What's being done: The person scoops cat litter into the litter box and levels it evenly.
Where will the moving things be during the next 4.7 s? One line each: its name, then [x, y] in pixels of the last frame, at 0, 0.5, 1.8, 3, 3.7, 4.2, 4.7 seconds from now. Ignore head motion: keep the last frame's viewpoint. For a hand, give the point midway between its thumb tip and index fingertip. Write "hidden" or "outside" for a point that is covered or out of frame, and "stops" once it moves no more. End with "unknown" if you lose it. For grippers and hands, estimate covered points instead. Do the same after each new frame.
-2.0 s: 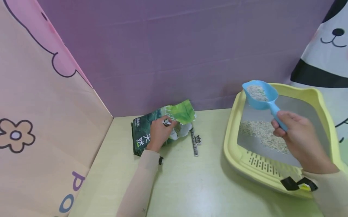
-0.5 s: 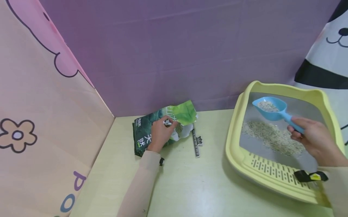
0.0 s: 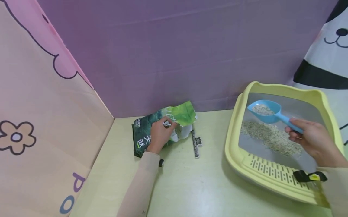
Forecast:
blue plastic litter scoop: [272, 114] [270, 117] [266, 125] [271, 126] [274, 124] [275, 129] [278, 126]
right hand: [287, 119] [284, 122] [280, 126] [287, 122] [291, 119] [295, 115] [299, 114]

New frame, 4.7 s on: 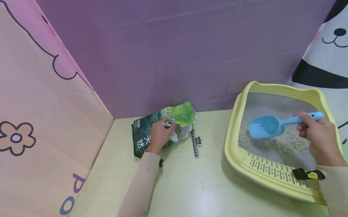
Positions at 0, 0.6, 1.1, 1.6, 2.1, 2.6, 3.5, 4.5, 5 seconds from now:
blue plastic litter scoop: [277, 125] [285, 119] [279, 118] [245, 120] [205, 140] [201, 140] [191, 137] [188, 135] [187, 134]
right hand: [298, 113] [311, 110] [309, 109] [265, 117] [212, 137] [204, 143] [195, 143] [188, 138] [191, 139]

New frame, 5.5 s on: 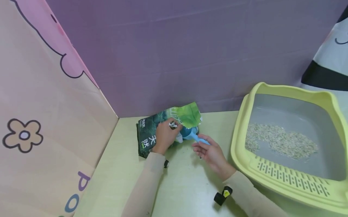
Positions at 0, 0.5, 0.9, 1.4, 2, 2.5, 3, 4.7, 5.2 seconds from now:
blue plastic litter scoop: [192, 134] [191, 134] [192, 135] [197, 138] [200, 141] [200, 141] [199, 141] [283, 123] [293, 122]
right hand: [198, 139] [198, 140] [199, 142] [207, 147] [213, 151] [213, 152] [213, 153] [310, 136] [323, 131]

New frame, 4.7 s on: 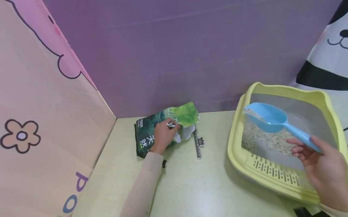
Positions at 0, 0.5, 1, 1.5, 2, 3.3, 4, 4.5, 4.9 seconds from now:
blue plastic litter scoop: [278, 122] [287, 121] [289, 130] [286, 137] [286, 138] [296, 134] [262, 117] [220, 133] [214, 136]
right hand: [303, 135] [316, 129] [317, 135] [307, 137] [305, 138] [311, 137] [283, 128] [226, 139] [215, 139]

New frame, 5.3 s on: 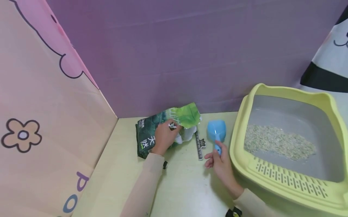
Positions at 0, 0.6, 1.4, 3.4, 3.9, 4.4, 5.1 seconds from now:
blue plastic litter scoop: [217, 134] [225, 131] stops
left hand: [181, 126] [181, 126] [182, 127] [193, 132] [184, 134] [182, 134] [181, 133]
right hand: [216, 145] [220, 145] [201, 138] [186, 126] stops

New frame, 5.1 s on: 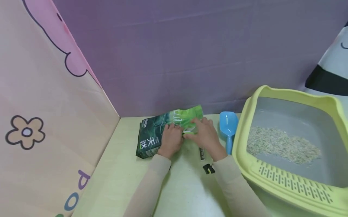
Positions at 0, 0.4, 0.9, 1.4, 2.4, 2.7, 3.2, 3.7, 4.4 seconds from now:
long metal bag clip: [202, 152] [202, 152] hidden hidden [201, 145] [201, 146] [200, 147] [201, 136] [191, 121]
right hand: [189, 129] [188, 132] [191, 129] [190, 128] [203, 143] [202, 145] [201, 146] [207, 130] [199, 123]

